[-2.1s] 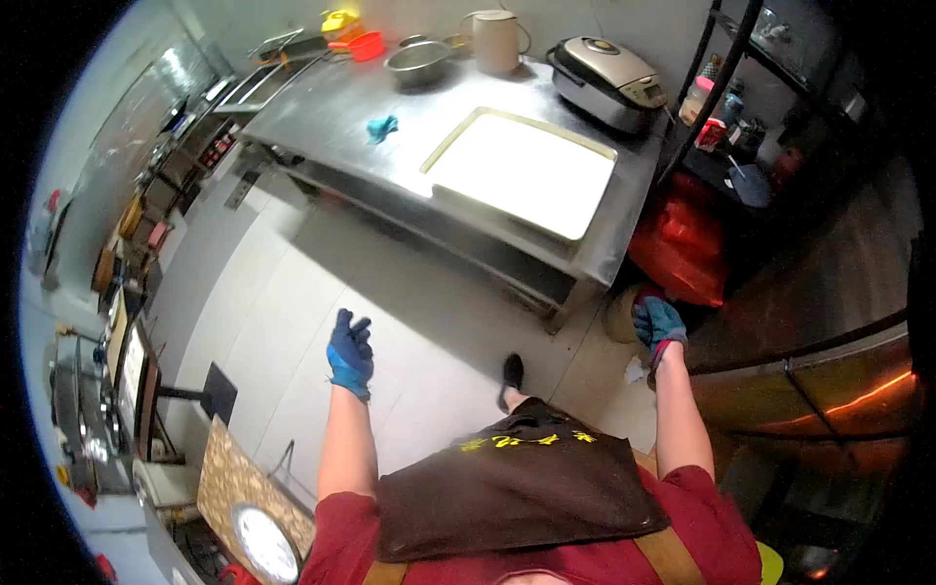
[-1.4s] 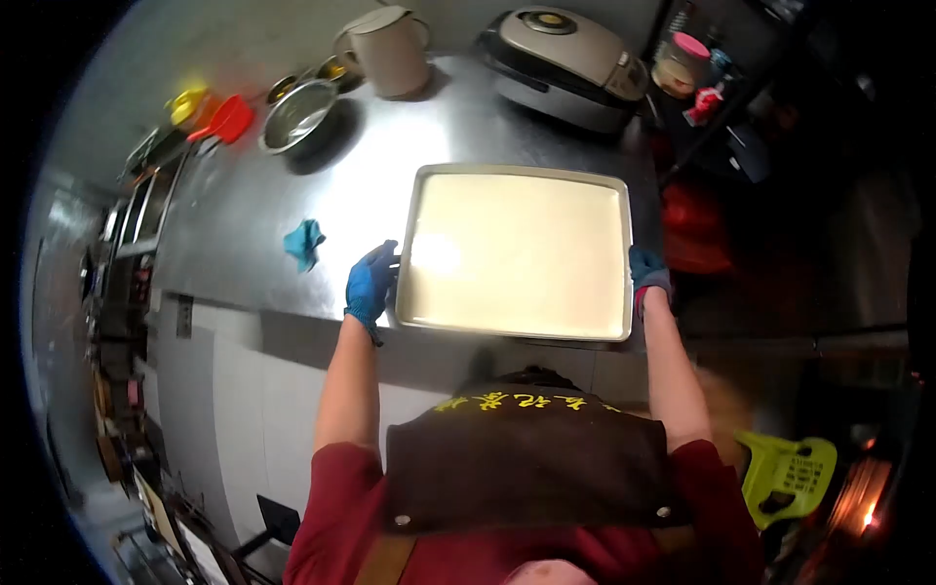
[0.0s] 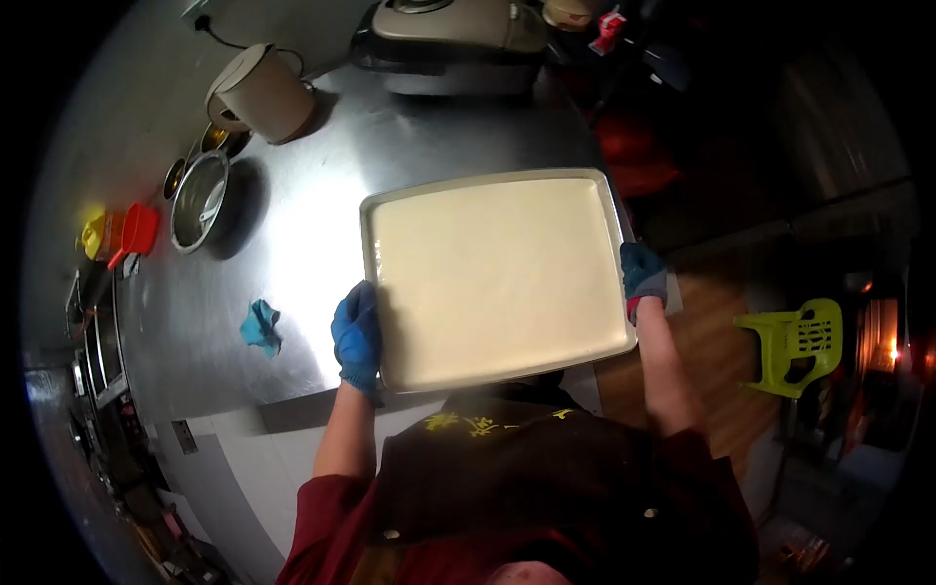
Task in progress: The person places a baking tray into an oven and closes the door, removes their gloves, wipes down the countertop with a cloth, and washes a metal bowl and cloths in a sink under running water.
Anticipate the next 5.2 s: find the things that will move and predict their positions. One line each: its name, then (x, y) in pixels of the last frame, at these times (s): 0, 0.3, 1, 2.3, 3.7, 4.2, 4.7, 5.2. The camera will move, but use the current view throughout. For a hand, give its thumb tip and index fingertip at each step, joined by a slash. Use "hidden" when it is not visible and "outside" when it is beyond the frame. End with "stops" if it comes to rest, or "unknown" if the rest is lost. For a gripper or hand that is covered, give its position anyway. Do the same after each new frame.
baking tray of batter: (497, 278) (561, 293) (768, 371) (851, 385) (869, 321) (867, 315) stops
left hand: (366, 294)/(366, 288) (424, 287)/(422, 274) (751, 312)/(745, 307) (860, 349)/(860, 346) (881, 294)/(879, 294) (877, 285)/(876, 286) (881, 285)/(879, 284) (881, 326)/(879, 326)
right hand: (620, 247)/(618, 245) (670, 280)/(668, 280) (780, 407)/(780, 404) (841, 423)/(837, 426) (861, 360)/(860, 360) (860, 351)/(859, 351) (875, 344)/(872, 347) (874, 347)/(872, 350)

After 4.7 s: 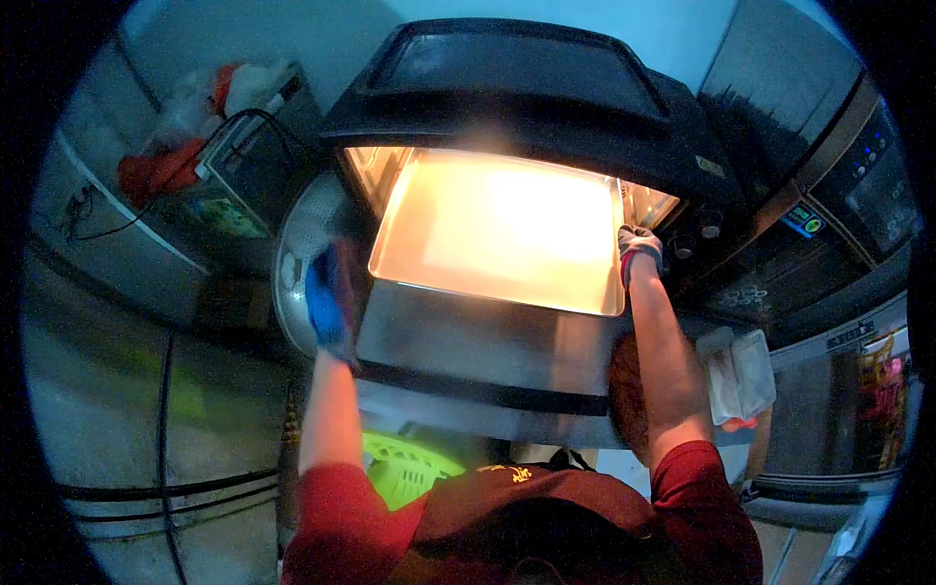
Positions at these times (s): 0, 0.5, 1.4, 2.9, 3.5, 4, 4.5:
baking tray of batter: (502, 231) (504, 230) (511, 211) (507, 208) (508, 196) (509, 187) (509, 186)
left hand: (347, 255)/(357, 250) (495, 306)/(506, 296) (494, 279)/(505, 279) (433, 266)/(439, 254) (434, 238)/(440, 236) (434, 218)/(445, 220) (438, 214)/(447, 217)
right hand: (616, 225)/(623, 232) (622, 231)/(628, 239) (616, 296)/(618, 275) (603, 283)/(600, 282) (599, 260)/(595, 257) (600, 247)/(598, 241) (595, 245)/(596, 241)

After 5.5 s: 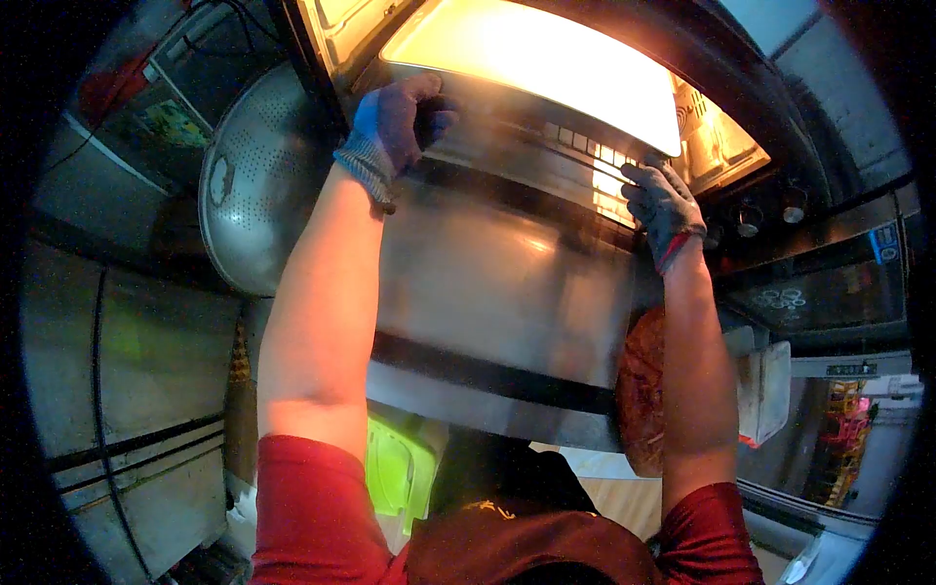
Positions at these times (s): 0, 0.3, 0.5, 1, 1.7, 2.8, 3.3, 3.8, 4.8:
baking tray of batter: (535, 73) (537, 70) (531, 70) (552, 55) (521, 68) (528, 78) (530, 71) (538, 75) (538, 75)
glass oven door: (494, 310) (494, 310) (494, 310) (494, 310) (494, 310) (494, 310) (494, 310) (494, 310) (503, 269)
left hand: (434, 78)/(445, 83) (439, 83)/(449, 91) (430, 90)/(447, 93) (342, 275)/(373, 245) (322, 434)/(347, 418) (429, 76)/(438, 74) (428, 74)/(437, 76) (392, 394)/(420, 393) (481, 364)/(466, 345)
right hand: (649, 169)/(640, 165) (649, 168)/(645, 163) (645, 174)/(634, 165) outside/(480, 1) (571, 224)/(557, 234) (652, 171)/(644, 160) (663, 174)/(652, 160) (590, 416)/(570, 412) (596, 460)/(582, 435)

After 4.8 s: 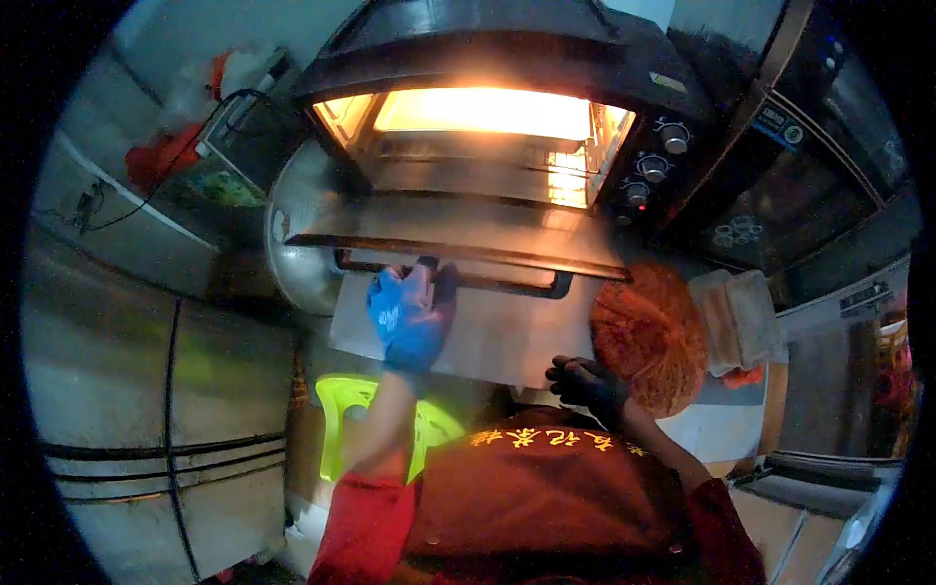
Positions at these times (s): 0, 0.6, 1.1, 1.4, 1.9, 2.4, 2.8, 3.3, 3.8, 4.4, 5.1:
glass oven door: (461, 241) (488, 143) (530, 160) (530, 160) (530, 160) (530, 160) (530, 160) (530, 160) (530, 160) hidden hidden
left hand: (440, 282)/(430, 273) (482, 159)/(469, 133) (547, 338)/(543, 352) (583, 365)/(566, 376) (639, 420)/(636, 419) (694, 462)/(697, 459) (773, 399)/(767, 390) (750, 372)/(753, 354) (751, 387)/(755, 362) outside outside
right hand: (567, 380)/(559, 367) (589, 369)/(577, 376) (626, 401)/(615, 419) (665, 429)/(657, 438) (713, 454)/(696, 466) (703, 500)/(701, 487) (659, 584)/(657, 572) outside outside outside outside

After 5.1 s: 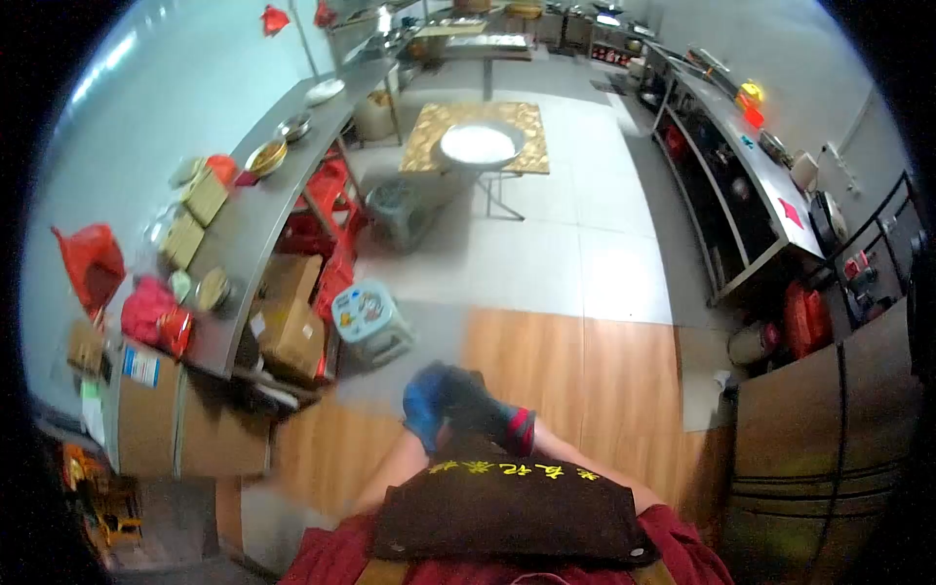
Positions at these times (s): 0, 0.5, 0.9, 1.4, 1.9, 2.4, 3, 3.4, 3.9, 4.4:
pair of blue work gloves: hidden (517, 218) (626, 190) (654, 119) (656, 92) (629, 65) (612, 46) (555, 17) (502, 7) outside
left hand: (440, 369)/(446, 368) (523, 202)/(531, 205) (623, 167)/(627, 163) (646, 97)/(659, 108) (665, 92)/(669, 90) (630, 52)/(631, 46) (593, 35)/(590, 38) (560, 22)/(549, 24) (502, 8)/(504, 9) (468, 7)/(464, 11)
right hand: (484, 406)/(474, 396) (567, 250)/(578, 242) (626, 200)/(630, 203) (662, 128)/(652, 134) (673, 95)/(661, 95) (629, 69)/(628, 74) (620, 39)/(620, 43) (555, 9)/(550, 15) (507, 11)/(500, 7) outside

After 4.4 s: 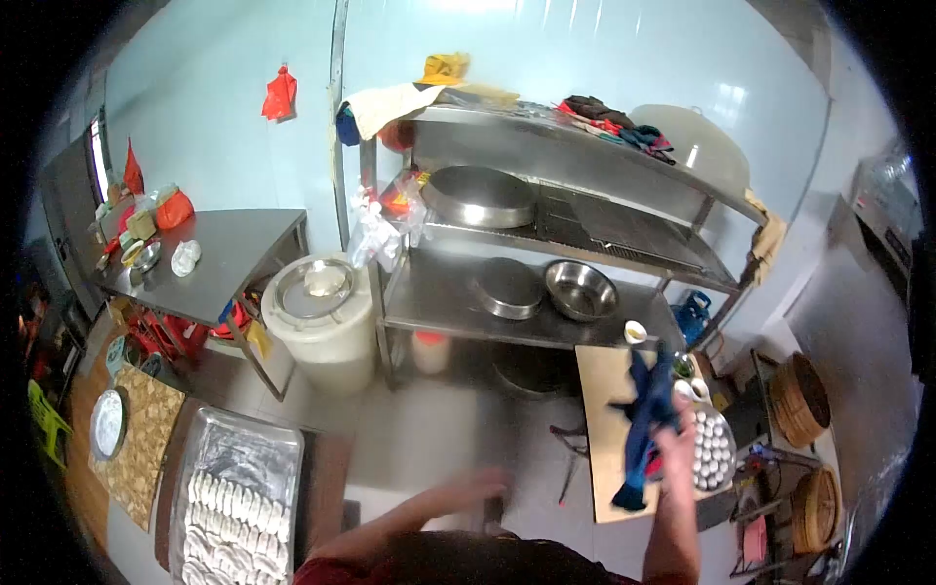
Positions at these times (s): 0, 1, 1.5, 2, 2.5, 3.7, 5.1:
pair of blue work gloves: (648, 417) (523, 96) (523, 92) hidden hidden hidden hidden
left hand: (505, 494)/(511, 476) (408, 309)/(401, 310) (414, 333)/(403, 340) (453, 393)/(437, 405) unknown
right hand: (655, 425)/(668, 396) (524, 112)/(517, 110) (522, 106)/(517, 98) (510, 116)/(506, 111) unknown

